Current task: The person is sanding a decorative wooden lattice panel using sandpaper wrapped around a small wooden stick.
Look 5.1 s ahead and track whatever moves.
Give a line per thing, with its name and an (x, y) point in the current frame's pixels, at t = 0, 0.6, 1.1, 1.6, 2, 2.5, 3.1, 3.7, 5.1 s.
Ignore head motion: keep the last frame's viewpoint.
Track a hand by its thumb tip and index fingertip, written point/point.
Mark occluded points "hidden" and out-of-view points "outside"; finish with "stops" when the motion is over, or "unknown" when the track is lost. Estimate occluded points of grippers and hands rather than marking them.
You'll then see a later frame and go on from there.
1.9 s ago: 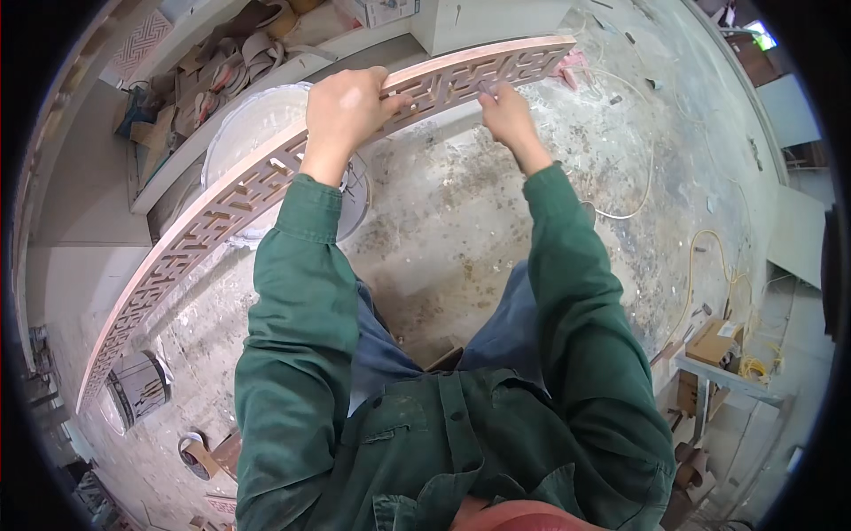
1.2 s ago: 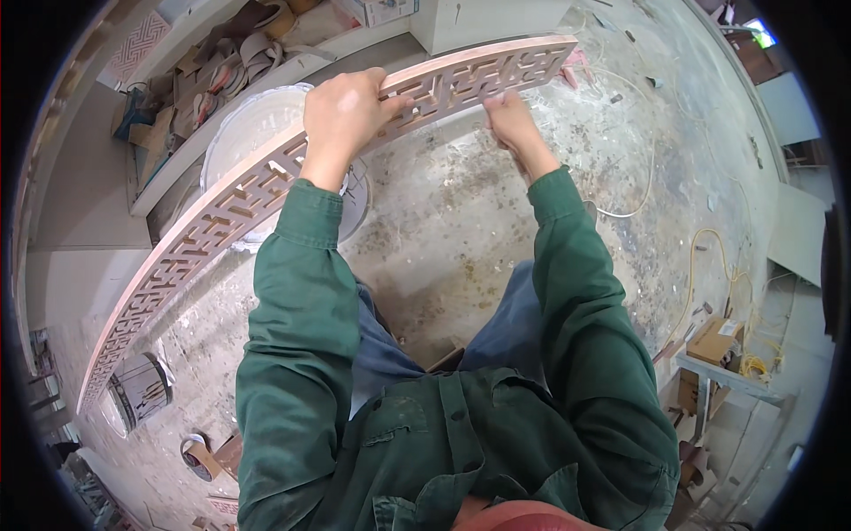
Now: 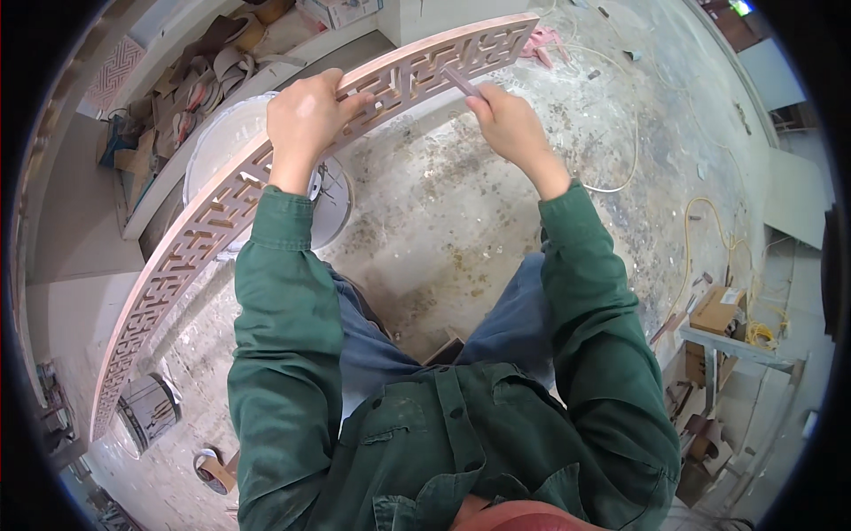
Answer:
long wooden lattice panel: (223, 212) (223, 216) (228, 214) (234, 200) (239, 201) (241, 196) (239, 193) (236, 203) (252, 185)
sandpaper-wrapped stick: (464, 85) (470, 62) (458, 63) (445, 66) (445, 70) (446, 64) (440, 68) stops
left hand: (370, 97)/(333, 103) (372, 101)/(339, 99) (403, 93)/(371, 81) (421, 76)/(396, 69) (424, 78)/(398, 73) (429, 79)/(403, 73) (426, 77)/(396, 73) (419, 79)/(396, 73) (419, 81)/(394, 75)
right hand: (469, 103)/(477, 101) (477, 74)/(484, 72) (457, 69)/(455, 73) (468, 88)/(464, 68) (466, 92)/(468, 79) (459, 79)/(464, 66) (457, 88)/(462, 74) (460, 101)/(463, 88) (457, 98)/(462, 88)

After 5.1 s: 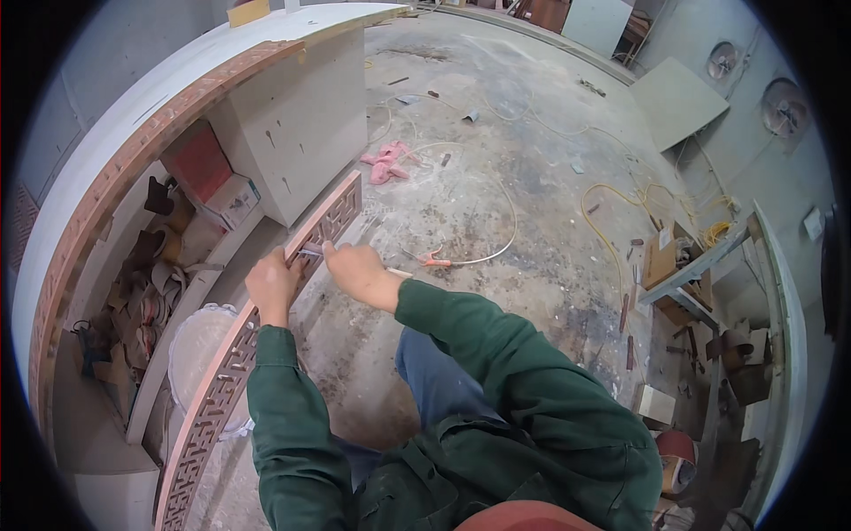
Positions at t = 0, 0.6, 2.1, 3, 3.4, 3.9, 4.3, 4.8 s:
long wooden lattice panel: (226, 376) (229, 369) (221, 392) stops
sandpaper-wrapped stick: (314, 251) (324, 235) (321, 237) (323, 244) (314, 251) (321, 255) (315, 246) (309, 252)
right hand: (333, 262)/(334, 253) (336, 250)/(334, 238) (333, 246)/(333, 238) (347, 257)/(347, 251) (331, 264)/(334, 251) (338, 271)/(339, 265) (316, 255)/(323, 259) (313, 251)/(320, 255)

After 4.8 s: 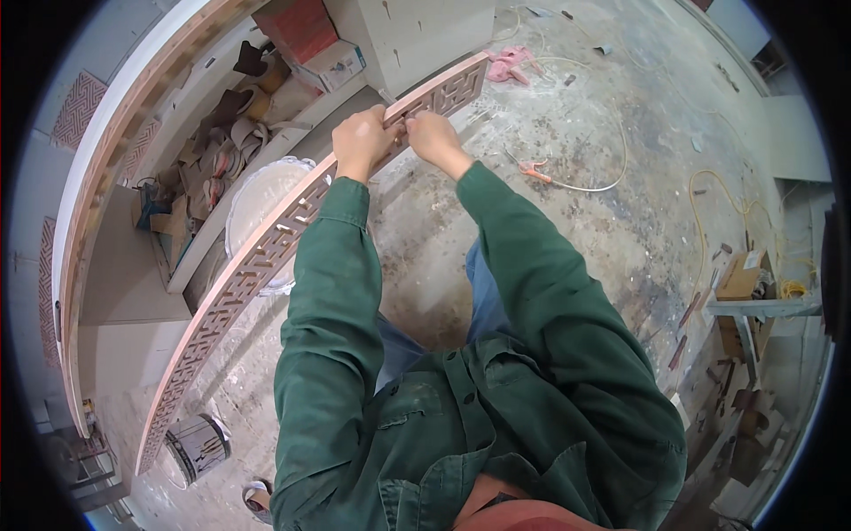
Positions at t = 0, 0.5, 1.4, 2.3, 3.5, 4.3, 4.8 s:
long wooden lattice panel: (267, 251) (266, 255) (256, 262) (257, 261) (254, 265) (256, 262) (266, 251)
sandpaper-wrapped stick: (406, 122) (413, 129) (409, 131) (413, 131) (396, 131) (402, 129) (421, 107)
left hand: (403, 127)/(382, 126) (397, 131)/(378, 130) (394, 128)/(373, 130) (398, 128)/(375, 129) (383, 135)/(368, 132) (387, 133)/(372, 129) (399, 129)/(386, 126)
right hand: (410, 122)/(417, 128) (423, 145)/(423, 144) (416, 145)/(419, 149) (421, 143)/(426, 145) (410, 149)/(418, 130) (424, 153)/(420, 133) (430, 131)/(427, 110)

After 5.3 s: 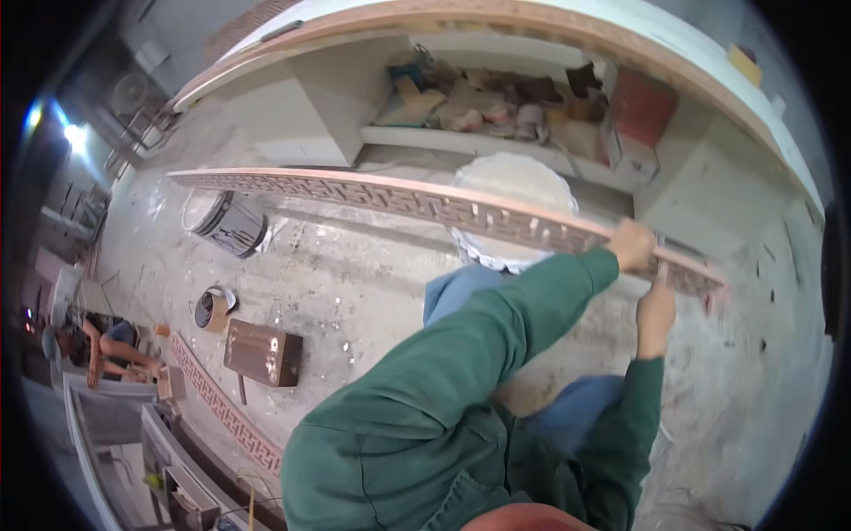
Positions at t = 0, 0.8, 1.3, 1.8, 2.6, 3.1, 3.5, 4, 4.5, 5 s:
long wooden lattice panel: (445, 208) (472, 206) (429, 184) (444, 193) (486, 212) (516, 227) (503, 212) (515, 219) (495, 211) (483, 211)
sandpaper-wrapped stick: (662, 271) (665, 267) (681, 302) (676, 290) (658, 267) (629, 326) (617, 307) (629, 303) (635, 286) (644, 284)
left hand: (644, 259)/(642, 251) (642, 251)/(638, 240) (668, 267)/(669, 258) (667, 252)/(664, 248) (645, 261)/(637, 243) (643, 256)/(660, 249) (635, 251)/(648, 253) (634, 253)/(650, 252) (632, 256)/(637, 239) (631, 258)/(627, 239)
right hand: (654, 292)/(660, 267) (652, 286)/(662, 265) (675, 310)/(681, 278) (668, 302)/(672, 280) (655, 290)/(655, 283) (629, 347)/(626, 342) (619, 338)/(614, 329) (630, 332)/(627, 319) (635, 320)/(640, 298) (647, 316)/(653, 293)

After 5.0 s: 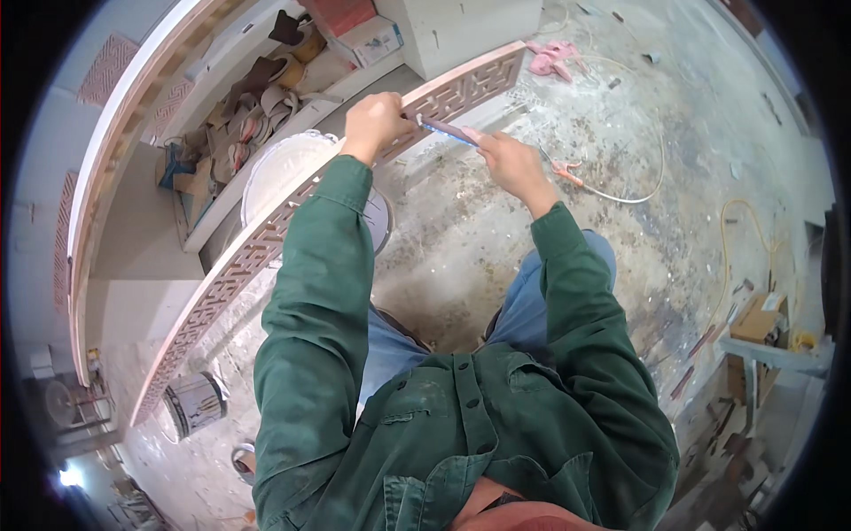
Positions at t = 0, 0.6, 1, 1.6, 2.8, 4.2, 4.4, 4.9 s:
sandpaper-wrapped stick: (451, 131) (453, 117) (450, 116) (454, 136) (438, 131) (447, 139) (443, 120) (434, 125)
left hand: (415, 127)/(397, 116) (422, 115)/(414, 110) (413, 115)/(413, 110) (408, 122)/(404, 115) (412, 124)/(406, 113) (411, 129)/(397, 119) (419, 126)/(406, 115) (413, 129)/(400, 121)
right hand: (485, 152)/(467, 130) (468, 138)/(459, 113) (468, 138)/(464, 123) (475, 159)/(471, 138) (459, 149)/(460, 136) (468, 160)/(467, 150) (460, 136)/(459, 129) (452, 144)/(454, 138)

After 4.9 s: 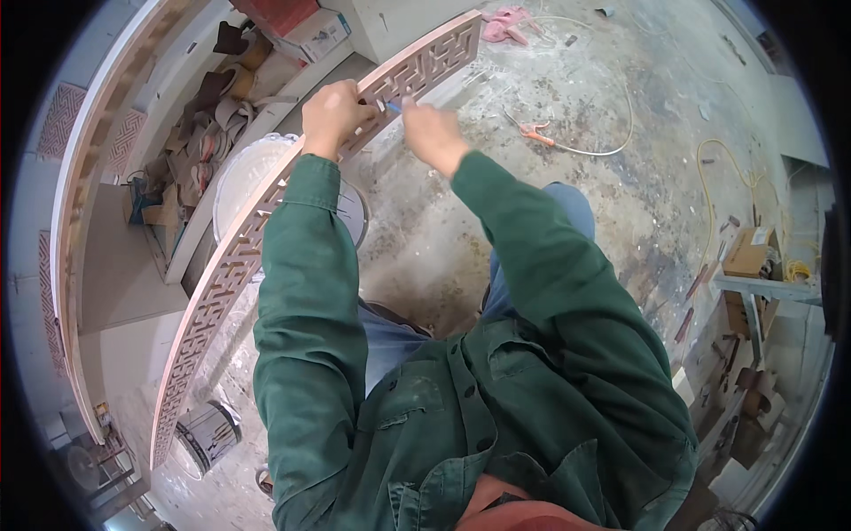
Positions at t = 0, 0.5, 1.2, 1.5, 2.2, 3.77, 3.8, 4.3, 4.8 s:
long wooden lattice panel: (243, 255) (237, 260) (238, 258) (233, 260) (239, 254) (234, 281) (238, 272) (232, 270) (242, 254)
sandpaper-wrapped stick: (394, 106) (388, 120) (386, 110) (400, 128) (396, 112) (422, 113) (434, 112) (405, 110) (399, 119)
right hand: (415, 122)/(416, 115) (401, 132)/(393, 139) (400, 135)/(401, 133) (412, 145)/(415, 150) (401, 125)/(402, 136) (437, 117)/(437, 129) (436, 117)/(434, 128) (427, 130)/(418, 125) (403, 130)/(407, 138)

